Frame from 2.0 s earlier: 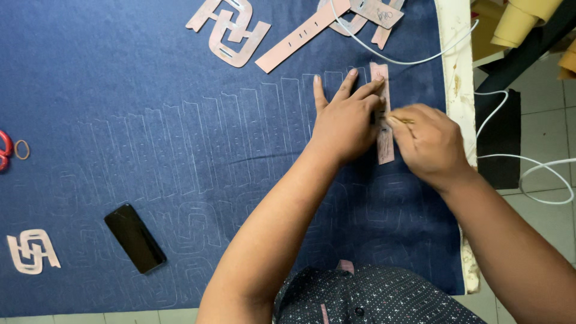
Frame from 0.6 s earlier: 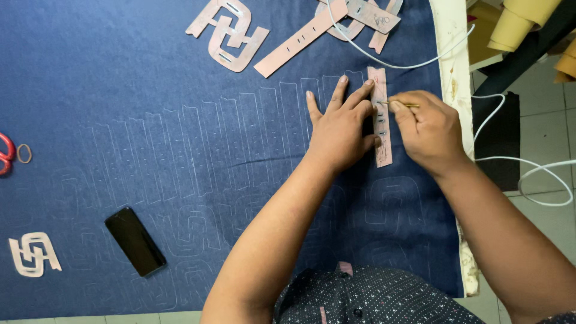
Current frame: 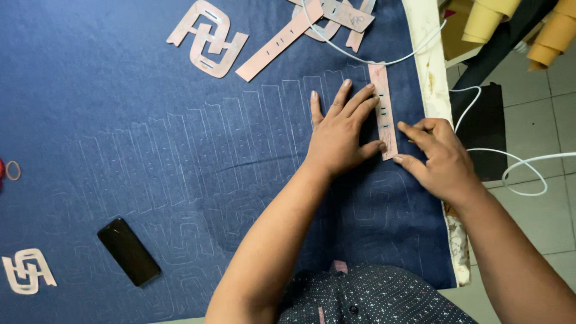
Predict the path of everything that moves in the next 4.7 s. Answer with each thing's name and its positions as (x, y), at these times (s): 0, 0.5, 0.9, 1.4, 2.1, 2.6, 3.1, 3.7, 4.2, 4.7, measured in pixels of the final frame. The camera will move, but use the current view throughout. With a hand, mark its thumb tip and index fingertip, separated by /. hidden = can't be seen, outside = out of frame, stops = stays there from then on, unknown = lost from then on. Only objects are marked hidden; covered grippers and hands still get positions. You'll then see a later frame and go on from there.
pink slotted strip template: (383, 111) (384, 109) (384, 109) (384, 110) (383, 109) (384, 107) (378, 84) (378, 81) (384, 102) (383, 110)
thin gold marking pen: hidden hidden hidden hidden hidden (394, 108) (390, 56) (401, 51) (415, 143) (410, 167)
left hand: (381, 149)/(375, 100) (382, 149)/(378, 98) (383, 149)/(377, 99) (372, 128)/(377, 99) (378, 144)/(380, 113) (393, 148)/(384, 121) (395, 132)/(387, 121) (392, 124)/(386, 120) (381, 124)/(384, 100) (380, 145)/(382, 111)
right hand: (398, 158)/(402, 125) (398, 159)/(400, 128) (398, 160)/(399, 129) (397, 160)/(399, 129) (401, 152)/(399, 131) (389, 106)/(387, 104) (382, 59)/(382, 60) (397, 52)/(398, 54) (412, 142)/(411, 137) (399, 166)/(401, 162)

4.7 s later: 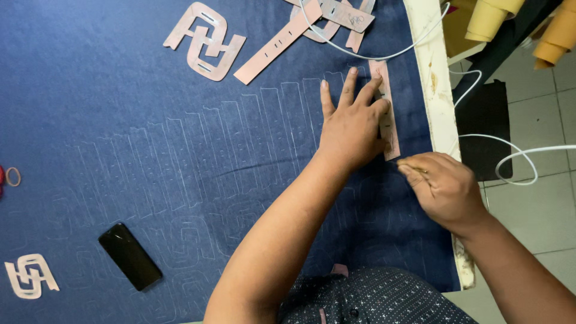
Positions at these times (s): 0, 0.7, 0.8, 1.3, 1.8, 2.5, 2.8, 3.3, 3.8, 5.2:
pink slotted strip template: (386, 110) (385, 109) (384, 109) (384, 111) (384, 110) (386, 113) (430, 153) (460, 220) (424, 245) (465, 247)
thin gold marking pen: (414, 168) (413, 126) (414, 128) (414, 116) (405, 106) hidden hidden hidden hidden hidden
large blue fabric sheet: (215, 162) (215, 162) (215, 162) (215, 162) (215, 162) (215, 162) (215, 168) (230, 176) (232, 177) (241, 172)
left hand: (383, 146)/(385, 111) (383, 139)/(383, 109) (384, 140)/(381, 109) (383, 140)/(375, 114) (383, 139)/(375, 112) (373, 143)/(373, 107) (378, 189)/(367, 152) (362, 159)/(346, 123) (355, 152)/(337, 117) (288, 97)/(269, 78)
right hand: (403, 167)/(405, 163) (406, 124)/(407, 122) (411, 125)/(412, 124) (414, 113)/(410, 109) (406, 103)/(403, 100) (384, 139)/(397, 108) (432, 174)/(448, 154) (468, 249)/(468, 234) (436, 266)/(439, 258) (481, 274)/(481, 264)

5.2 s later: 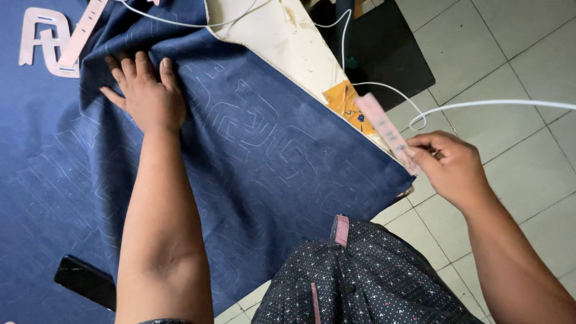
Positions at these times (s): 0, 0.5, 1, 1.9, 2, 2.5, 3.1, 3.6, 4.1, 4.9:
pink slotted strip template: (389, 134) (369, 165) (372, 163) (370, 162) (369, 160) (368, 161) (373, 160) (379, 162) (375, 161) (373, 160)
large blue fabric sheet: (167, 157) (169, 157) (173, 158) (171, 158) (171, 158) (179, 152) (175, 208) stops
left hand: (166, 60)/(142, 50) (169, 59)/(145, 51) (171, 58)/(147, 50) (172, 57)/(147, 49) (173, 58)/(148, 51) (184, 77)/(148, 55) (367, 171)/(338, 149) (377, 174)/(351, 152) (375, 172)/(347, 151) (368, 186)/(357, 173)
right hand: (410, 151)/(408, 143) (389, 173)/(389, 167) (393, 170)/(391, 165) (387, 171)/(390, 168) (386, 171)/(391, 167) (388, 169)/(383, 157) (392, 169)/(376, 154) (402, 165)/(383, 150) (396, 165)/(381, 152) (392, 168)/(381, 153)

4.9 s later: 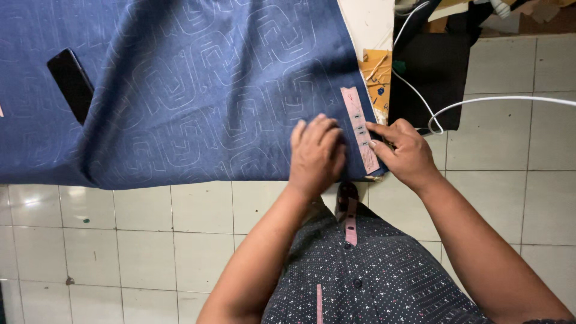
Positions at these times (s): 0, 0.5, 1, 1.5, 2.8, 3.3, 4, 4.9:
thin gold marking pen: hidden hidden hidden hidden hidden (366, 76) (364, 81) (382, 178)
left hand: (342, 148)/(340, 129) (363, 165)/(352, 126) (362, 165)/(352, 126) (345, 151)/(354, 125) (361, 160)/(354, 123) (360, 152)/(354, 123) (361, 152)/(357, 121) (359, 150)/(357, 116)
right hand: (371, 145)/(370, 127) (373, 147)/(369, 131) (374, 149)/(369, 131) (374, 151)/(370, 133) (378, 126)/(372, 109) (364, 76)/(362, 72) (365, 85)/(366, 82) (382, 182)/(382, 174)

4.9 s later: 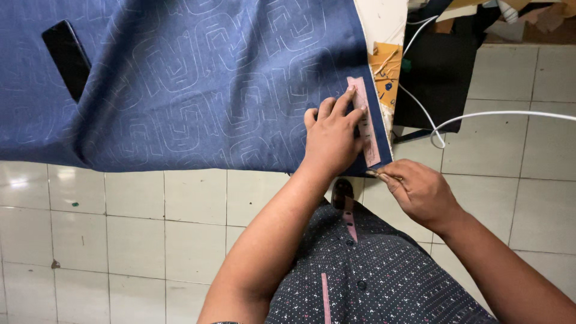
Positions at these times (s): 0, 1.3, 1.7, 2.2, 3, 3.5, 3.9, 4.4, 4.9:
pink slotted strip template: (365, 122) (364, 119) (366, 120) (365, 120) (366, 121) (366, 121) (369, 132) (394, 123) (376, 78)
thin gold marking pen: (384, 175) (378, 95) (363, 68) (380, 102) (388, 125) (388, 137) hidden hidden hidden
left hand: (362, 146)/(363, 112) (365, 162)/(358, 111) (361, 147)/(358, 120) (363, 163)/(356, 116) (363, 164)/(357, 112) (363, 165)/(357, 115) (367, 176)/(361, 125) (339, 140)/(340, 117) (336, 117)/(334, 84)
right hand: (385, 179)/(385, 171) (372, 96)/(374, 94) (358, 67)/(359, 63) (381, 99)/(384, 98) (388, 123)/(390, 121) (389, 138)/(390, 136) (378, 153)/(385, 131) (391, 151)/(403, 143) (381, 101)/(385, 93)

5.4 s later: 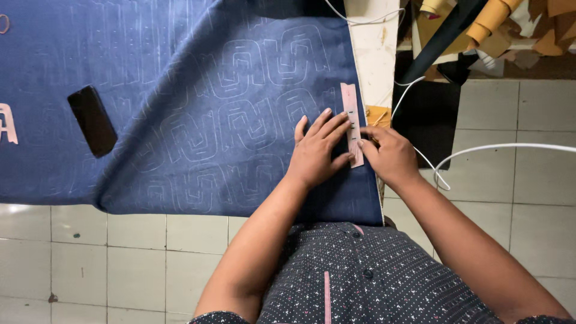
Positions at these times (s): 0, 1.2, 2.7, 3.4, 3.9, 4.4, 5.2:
pink slotted strip template: (352, 125) (350, 125) (350, 122) (349, 116) (348, 111) (353, 121) (351, 124)
thin gold marking pen: hidden hidden hidden (356, 101) (348, 88) (358, 75) (375, 170)
left hand: (348, 157)/(347, 121) (347, 152)/(345, 119) (349, 161)/(346, 121) (364, 134)/(346, 114) (354, 146)/(356, 135) (347, 140)/(350, 117) (347, 152)/(348, 116)
right hand: (360, 142)/(363, 129) (362, 149)/(359, 131) (363, 149)/(359, 130) (353, 101)/(352, 99) (337, 89)/(341, 85) (355, 73)/(358, 73) (374, 173)/(375, 168)

